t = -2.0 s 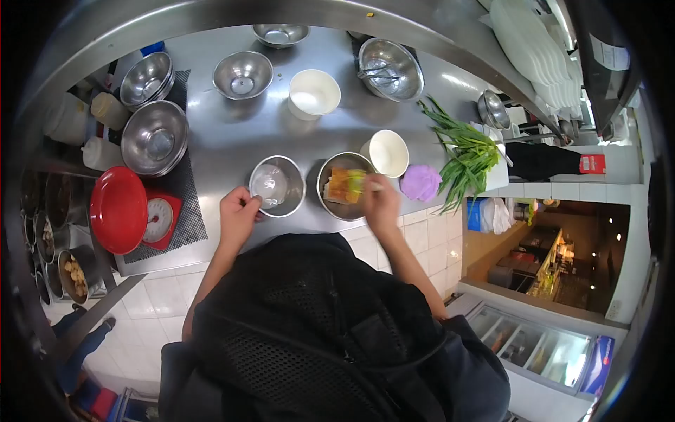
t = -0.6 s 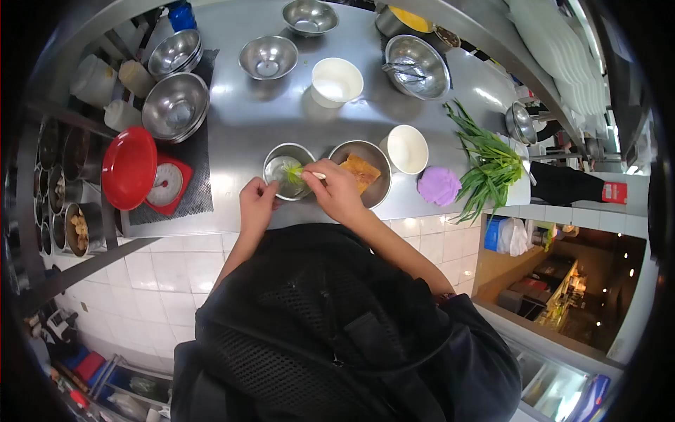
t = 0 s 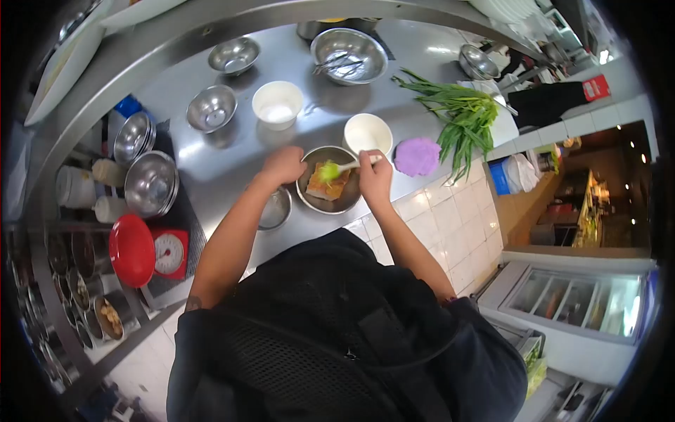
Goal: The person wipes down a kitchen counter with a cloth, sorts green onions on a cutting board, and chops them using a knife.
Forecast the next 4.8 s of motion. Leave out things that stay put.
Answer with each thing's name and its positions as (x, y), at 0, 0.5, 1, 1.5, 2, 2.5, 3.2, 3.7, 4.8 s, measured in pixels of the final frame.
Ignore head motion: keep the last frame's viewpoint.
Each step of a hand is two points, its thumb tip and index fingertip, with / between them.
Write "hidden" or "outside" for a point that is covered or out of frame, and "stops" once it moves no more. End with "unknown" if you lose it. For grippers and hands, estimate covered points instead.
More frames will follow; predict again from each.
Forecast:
steel bowl with piece of meat: (329, 180) (330, 182) (311, 159) (207, 193) (206, 210) (234, 213) (197, 206) (319, 132) (451, 50)
green basting brush with white handle: (346, 167) (358, 170) (319, 173) (268, 210) (261, 207) (243, 205) (272, 198) (280, 185) (280, 185)
left hand: (306, 161)/(298, 162) (304, 173)/(299, 172) (279, 158)/(274, 158) (179, 210)/(177, 223) (174, 233)/(175, 240) (192, 230)/(192, 235) (167, 226)/(167, 233) (313, 120)/(306, 131) (229, 253)/(220, 258)
right hand: (363, 148)/(360, 154) (377, 159)/(373, 162) (334, 174)/(333, 172) (270, 212)/(271, 207) (270, 205)/(270, 202) (251, 203)/(251, 199) (271, 194)/(277, 190) (378, 104)/(381, 99) (408, 95)/(410, 99)

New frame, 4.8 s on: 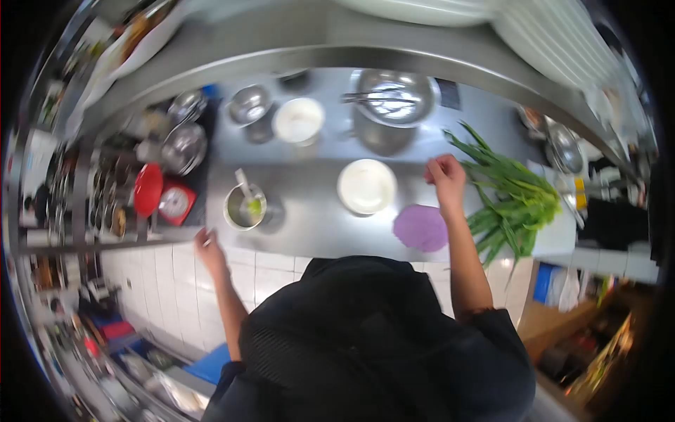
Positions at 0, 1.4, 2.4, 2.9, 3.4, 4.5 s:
green basting brush with white handle: (248, 192) (449, 90) (446, 96) (446, 96) (446, 96) hidden
steel cup: (246, 207) (454, 93) (453, 106) stops
white paper bowl: (367, 187) (367, 187) (317, 218) (246, 242) (286, 213) (465, 141)
purple cloth: (421, 227) (421, 227) (418, 182) (334, 227) (317, 239) (483, 130)
left hand: (210, 228)/(205, 227) (449, 99)/(447, 100) (305, 231)/(300, 229) (248, 262)/(244, 263) (277, 234)/(273, 226) (455, 155)/(448, 146)
right hand: (430, 157)/(432, 163) (510, 237)/(509, 240) (407, 193)/(425, 165) (329, 243)/(322, 233) (317, 246)/(304, 238) (481, 135)/(481, 126)

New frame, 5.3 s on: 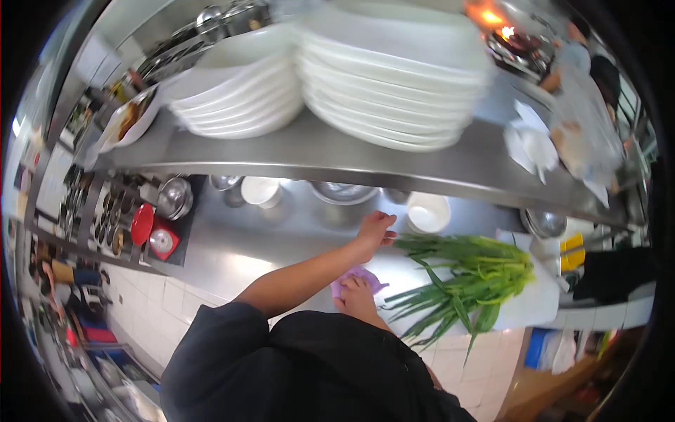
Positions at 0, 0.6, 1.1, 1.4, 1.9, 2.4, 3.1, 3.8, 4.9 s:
small steel bowl: (225, 181) (237, 178) (200, 296) (233, 368) outside outside outside outside hidden
small steel bowl: (264, 138) (264, 138) (264, 138) (225, 142) (235, 328) (262, 372) outside outside hidden
left hand: (396, 215)/(391, 216) (226, 188)/(231, 192) (184, 307)/(186, 308) (235, 375)/(238, 375) outside outside outside outside (334, 285)/(342, 278)
right hand: (336, 299)/(339, 290) (270, 212)/(272, 210) (283, 137)/(284, 138) (239, 147)/(244, 143) (238, 329)/(241, 325) (264, 387)/(266, 383) outside (373, 416)/(375, 415) outside/(440, 419)

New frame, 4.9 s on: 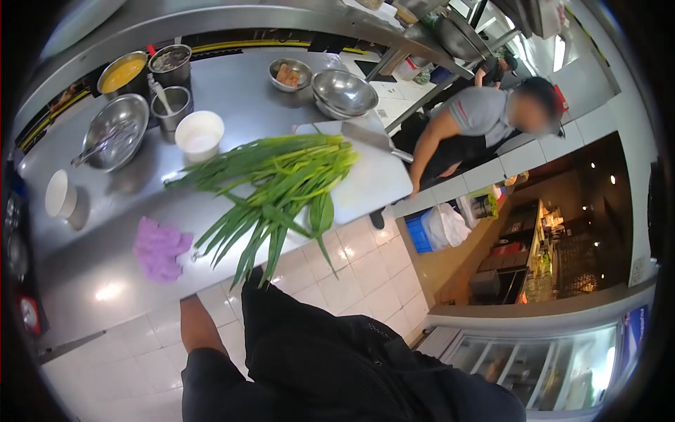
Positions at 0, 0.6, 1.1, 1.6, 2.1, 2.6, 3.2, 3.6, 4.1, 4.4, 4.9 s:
bunch of green onions: (274, 185) (274, 185) (274, 185) (274, 185) (290, 187) (311, 187) (323, 181) (320, 183) (328, 181) (328, 183) (322, 184)
left hand: (168, 266)/(173, 255) (186, 294)/(186, 288) (188, 276)/(180, 280) (361, 163)/(349, 119) (353, 178)/(344, 139) (370, 180)/(362, 147) (379, 171)/(374, 138) (377, 164)/(373, 155) (391, 159)/(384, 164) (382, 156)/(379, 158) (378, 161)/(371, 155)
right hand: (371, 345)/(369, 339) (375, 230)/(378, 232) (394, 156)/(395, 142) (393, 156)/(391, 146) (397, 156)/(395, 149) (379, 154)/(379, 148) (408, 147)/(407, 144) (399, 165)/(397, 153) (395, 154)/(390, 145) (398, 154)/(398, 152) (395, 153)/(393, 152)

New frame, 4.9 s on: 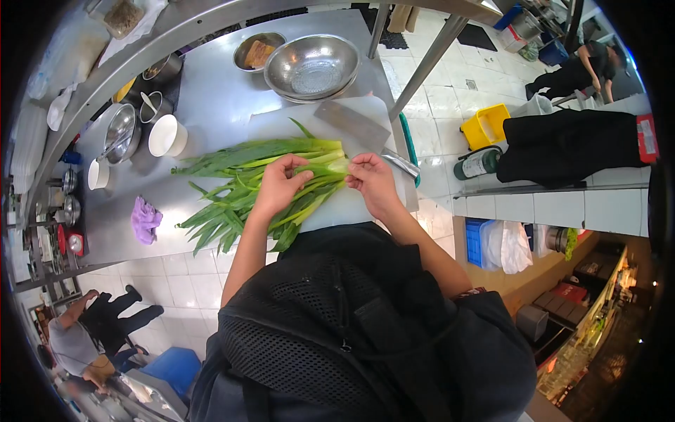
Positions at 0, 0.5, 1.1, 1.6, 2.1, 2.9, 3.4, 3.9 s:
steel cleaver: (358, 127) (358, 127) (358, 127) (358, 127) (358, 127) (358, 124) (387, 124) (388, 132)
left hand: (312, 173)/(308, 163) (269, 176)/(270, 160) (302, 165)/(298, 140) (306, 158)/(308, 155) (315, 140)/(316, 137) (338, 156)/(341, 153) (341, 158)/(344, 157) (296, 141)/(303, 138)
right hand: (351, 161)/(353, 158) (361, 148)/(358, 141) (356, 139)/(353, 139) (413, 138)/(417, 135) (338, 142)/(337, 127) (395, 160)/(397, 144) (395, 175)/(404, 170) (391, 165)/(400, 162)

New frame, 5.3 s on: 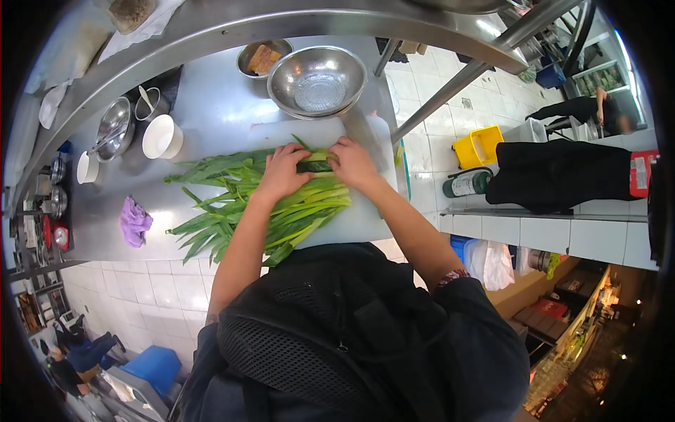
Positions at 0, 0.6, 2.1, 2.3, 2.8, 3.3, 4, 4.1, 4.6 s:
steel cleaver: (362, 134) (362, 134) (362, 134) (362, 134) (376, 174) (395, 179) (405, 179) (404, 180) (389, 171)
single green onion leaf: (285, 167) (283, 152) (330, 149) (329, 149) (329, 149) (320, 151) (299, 149) stops
left hand: (306, 171)/(307, 152) (304, 158)/(306, 146) (320, 163)/(317, 152) (320, 154)/(316, 145) (320, 152)/(314, 145) (321, 153)/(315, 146) (320, 155)/(314, 147) (320, 156)/(314, 147) (325, 158)/(319, 150)
right hand: (332, 159)/(330, 148) (342, 154)/(341, 133) (403, 150)/(406, 139) (403, 152)/(408, 145) (387, 224)/(390, 204) (392, 233)/(403, 218) (407, 218)/(416, 205) (408, 221)/(416, 208) (391, 218)/(402, 200)

